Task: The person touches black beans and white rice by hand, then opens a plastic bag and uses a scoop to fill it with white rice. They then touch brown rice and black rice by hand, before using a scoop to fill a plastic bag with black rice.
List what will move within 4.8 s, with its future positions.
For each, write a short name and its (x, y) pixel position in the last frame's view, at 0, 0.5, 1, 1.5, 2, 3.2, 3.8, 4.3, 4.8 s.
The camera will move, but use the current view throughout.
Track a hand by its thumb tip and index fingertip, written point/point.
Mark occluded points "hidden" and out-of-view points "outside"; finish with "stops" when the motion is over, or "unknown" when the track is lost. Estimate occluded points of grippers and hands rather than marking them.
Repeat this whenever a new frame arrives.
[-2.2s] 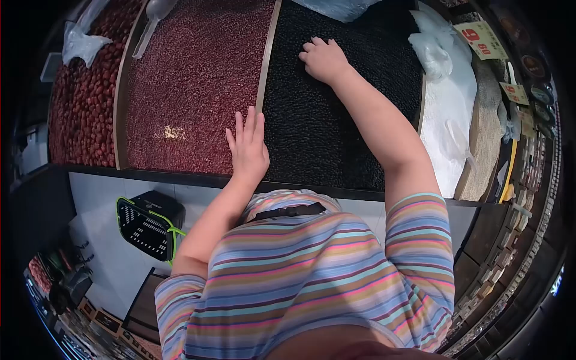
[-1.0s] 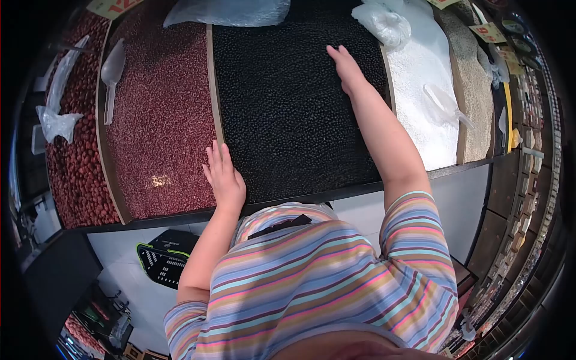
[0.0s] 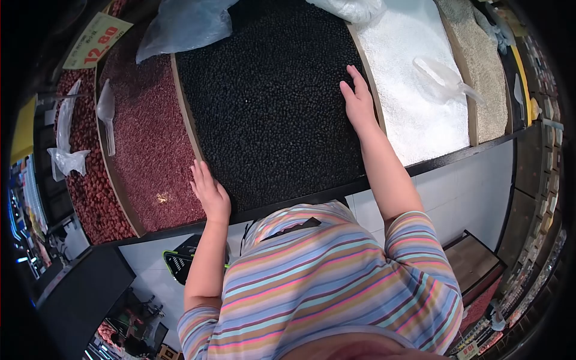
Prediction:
right hand: (342, 81)/(348, 67) (289, 78)/(291, 56) (321, 97)/(320, 76) (308, 91)/(315, 68) (299, 136)/(297, 104) (289, 108)/(292, 80) (341, 118)/(353, 92) (304, 83)/(315, 60) (323, 152)/(324, 120)

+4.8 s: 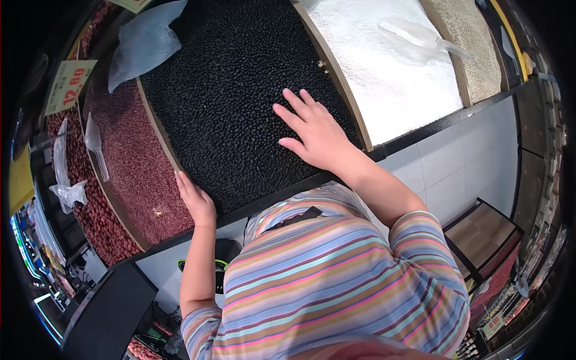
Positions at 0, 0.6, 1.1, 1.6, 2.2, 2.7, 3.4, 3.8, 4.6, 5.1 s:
left hand: (196, 188)/(180, 172) (199, 188)/(180, 175) (200, 187)/(180, 174) (199, 186)/(181, 174) (199, 186)/(181, 173) (200, 187)/(181, 174) (200, 187)/(180, 174) (199, 186)/(180, 174) (212, 185)/(188, 175) (300, 135)/(288, 111)
right hand: (284, 140)/(278, 107) (328, 143)/(329, 127) (331, 144)/(330, 130) (318, 122)/(313, 118) (310, 122)/(309, 115) (313, 122)/(310, 112) (325, 108)/(316, 101) (285, 91)/(279, 79) (376, 161)/(380, 143) (420, 167)/(426, 152)

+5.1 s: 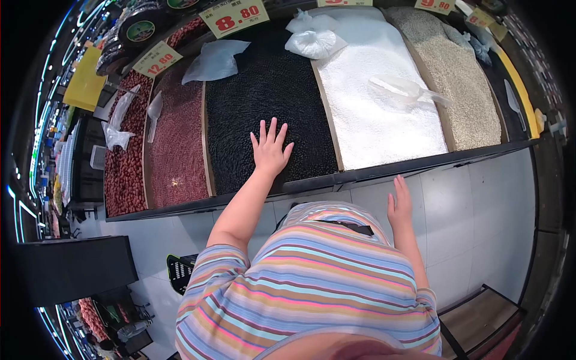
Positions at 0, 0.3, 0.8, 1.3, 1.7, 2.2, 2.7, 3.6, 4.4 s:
clear plastic bag of white grains: (316, 44) (316, 44) (316, 44) (322, 48) (313, 53) (312, 51) (397, 155) (402, 162) (398, 152)
left hand: (291, 145)/(285, 125) (285, 128)/(277, 110) (275, 101)/(266, 87) (302, 36)/(303, 27) (308, 38)/(306, 36) (325, 24)/(318, 22) (418, 127)/(413, 124) (426, 153)/(424, 150) (416, 143)/(413, 138)
right hand: (391, 195)/(395, 179) (396, 205)/(400, 191) (396, 201)/(399, 189) (403, 186)/(403, 175) (445, 154)/(444, 145) (448, 138)/(446, 130) (438, 122)/(430, 113) (423, 147)/(422, 143) (422, 142)/(420, 136)

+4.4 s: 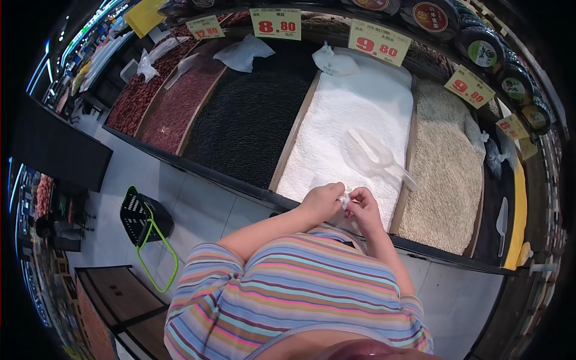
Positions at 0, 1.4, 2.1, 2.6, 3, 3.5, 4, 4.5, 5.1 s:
clear plastic bag of white grains: (343, 207) (348, 208) (345, 197) (362, 185) (366, 188) (359, 186) (361, 179) (359, 170) (361, 153)
left hand: (340, 200)/(339, 194) (346, 198)/(346, 195) (336, 157)/(342, 150) (340, 180)/(342, 181) (338, 174)/(342, 177) (323, 205)/(327, 182) (325, 190)/(325, 185) (334, 148)/(338, 154) (324, 139)/(324, 134)
right hand: (348, 203)/(350, 197) (357, 218)/(365, 200) (355, 194)/(351, 195) (391, 182)/(384, 183) (404, 196)/(404, 193) (360, 223)/(376, 203) (367, 214)/(370, 198) (390, 171)/(389, 165) (402, 145)/(402, 140)

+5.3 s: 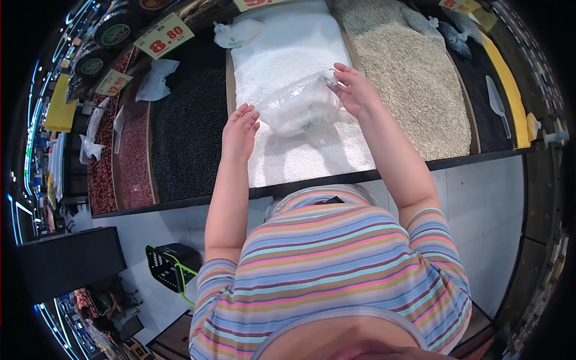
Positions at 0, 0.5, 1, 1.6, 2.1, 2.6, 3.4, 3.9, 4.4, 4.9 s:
clear plastic bag of white grains: (300, 108) (307, 112) (312, 117) (309, 118) (305, 100) (287, 84) (261, 35) (240, 28) (259, 7) (331, 14)
left hand: (248, 113)/(246, 105) (297, 127)/(289, 103) (293, 114)/(291, 114) (288, 130)/(286, 129) (275, 100)/(277, 106) (254, 52)/(260, 62) outside/(212, 10) outside/(192, 6) outside outside
right hand: (335, 72)/(334, 66) (340, 81)/(339, 75) (349, 110)/(353, 89) (330, 88)/(329, 88) (364, 134)/(361, 128) (363, 145)/(361, 141) stops

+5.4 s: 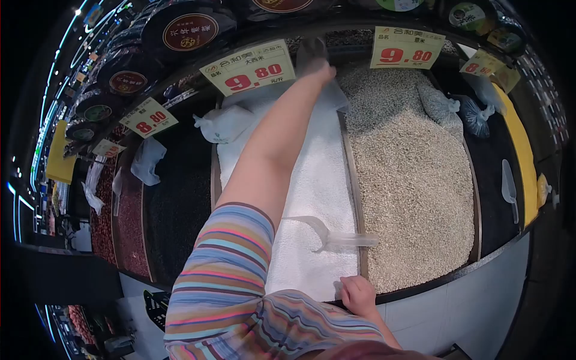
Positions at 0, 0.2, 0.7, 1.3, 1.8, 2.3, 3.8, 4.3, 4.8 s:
knotted bag of white grains with green print: (225, 124) (225, 124) (225, 125) (206, 148) (250, 283) (271, 306) (277, 276) (285, 279) (285, 283)
left hand: (329, 66)/(317, 40) (331, 84)/(326, 70) (210, 128)/(208, 116) (184, 131)/(178, 132) (219, 280)/(213, 271) (246, 312)/(242, 304) (263, 293)/(261, 284) (266, 297)/(264, 287) (268, 298)/(265, 289)
right hand: (344, 289)/(343, 280) (344, 288)/(342, 279) (344, 287)/(340, 280) (344, 287)/(341, 282) (343, 289)/(341, 286) (340, 213)/(339, 203) (318, 102)/(317, 99) (320, 103)/(323, 101) (312, 111)/(312, 109)

